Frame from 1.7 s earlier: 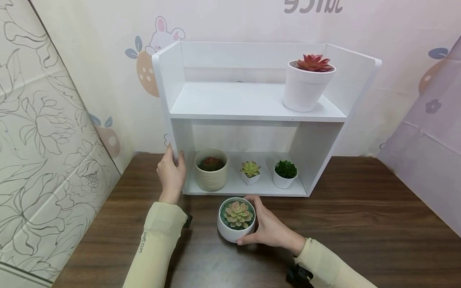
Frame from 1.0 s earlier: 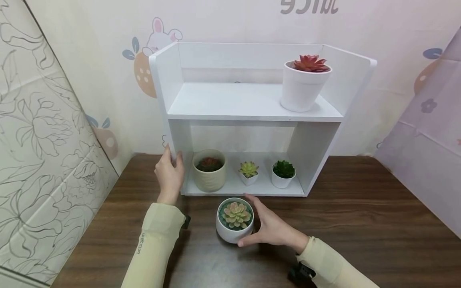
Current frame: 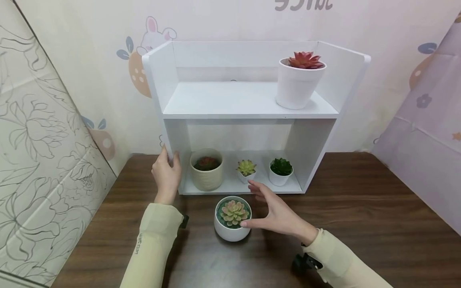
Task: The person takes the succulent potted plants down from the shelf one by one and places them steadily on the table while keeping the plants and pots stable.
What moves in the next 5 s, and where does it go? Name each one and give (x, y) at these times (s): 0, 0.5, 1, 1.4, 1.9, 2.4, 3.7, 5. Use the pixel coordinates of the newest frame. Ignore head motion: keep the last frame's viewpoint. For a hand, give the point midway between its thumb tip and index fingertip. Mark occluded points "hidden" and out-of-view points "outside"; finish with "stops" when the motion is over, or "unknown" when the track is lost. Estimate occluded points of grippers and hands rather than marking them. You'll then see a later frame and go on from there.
right hand: (252, 201) (256, 194) (259, 187) (261, 183) (264, 177) (267, 172) (275, 158) (282, 145)

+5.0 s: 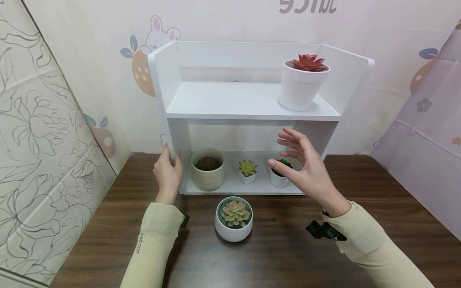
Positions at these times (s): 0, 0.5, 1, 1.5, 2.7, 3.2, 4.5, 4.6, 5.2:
right hand: (285, 146) (293, 134) (294, 130) (297, 125) (307, 109) (312, 105) (322, 94) (323, 93) (324, 90)

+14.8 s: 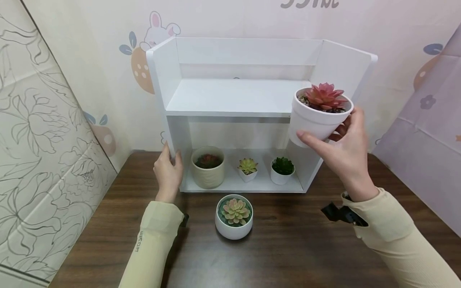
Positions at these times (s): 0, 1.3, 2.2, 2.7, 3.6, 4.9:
red succulent in tapered white pot: (319, 116) (314, 130) (314, 140) (314, 145) (308, 157) (302, 172)
right hand: (326, 118) (323, 131) (323, 141) (323, 147) (317, 159) (312, 173)

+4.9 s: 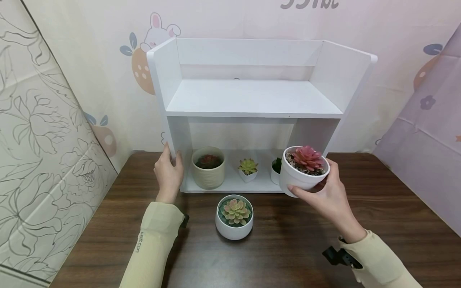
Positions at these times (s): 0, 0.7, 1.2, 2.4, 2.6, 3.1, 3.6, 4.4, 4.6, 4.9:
red succulent in tapered white pot: (303, 172) (302, 178) (299, 184) (295, 196) (295, 196) (293, 200) (293, 203) (291, 206) stops
right hand: (312, 173) (312, 180) (310, 186) (307, 197) (306, 198) (305, 201) (304, 204) (303, 206) stops

